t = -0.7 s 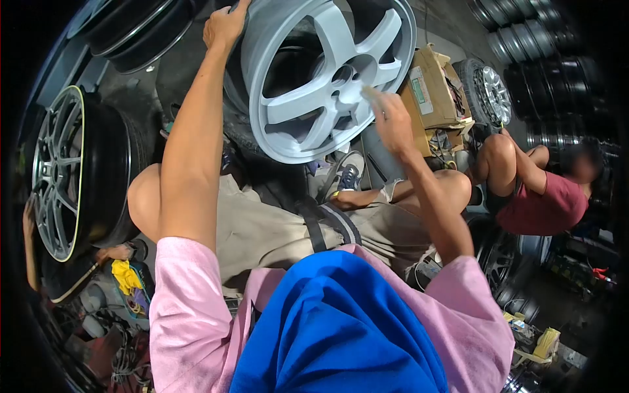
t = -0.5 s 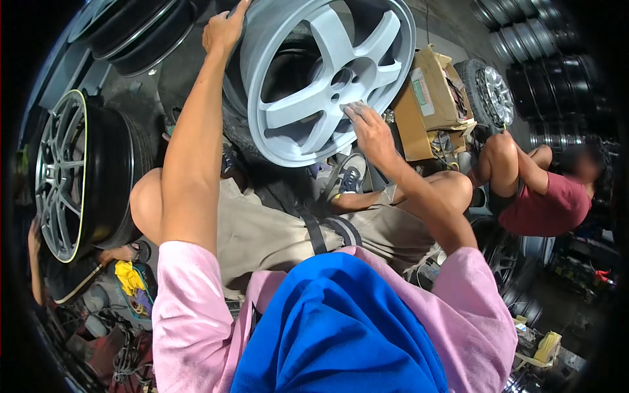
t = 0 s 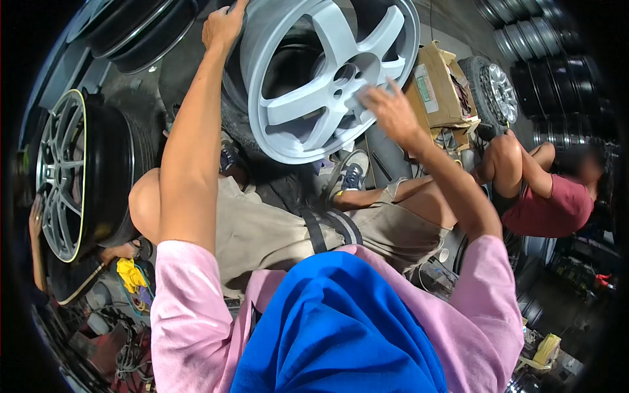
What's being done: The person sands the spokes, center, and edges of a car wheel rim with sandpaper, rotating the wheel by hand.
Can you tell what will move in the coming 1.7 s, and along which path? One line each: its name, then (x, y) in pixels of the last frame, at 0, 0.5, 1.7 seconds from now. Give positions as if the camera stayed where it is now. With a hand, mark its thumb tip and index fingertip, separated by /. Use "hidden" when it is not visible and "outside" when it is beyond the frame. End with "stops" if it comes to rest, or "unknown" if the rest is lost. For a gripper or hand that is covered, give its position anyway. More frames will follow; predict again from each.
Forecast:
light gray five-spoke wheel rim: (333, 75) (331, 76) (321, 71)
small piece of sandpaper: (365, 95) (367, 66) (339, 85)
right hand: (370, 111)/(359, 99) (380, 68)/(370, 54) (340, 86)/(332, 78)

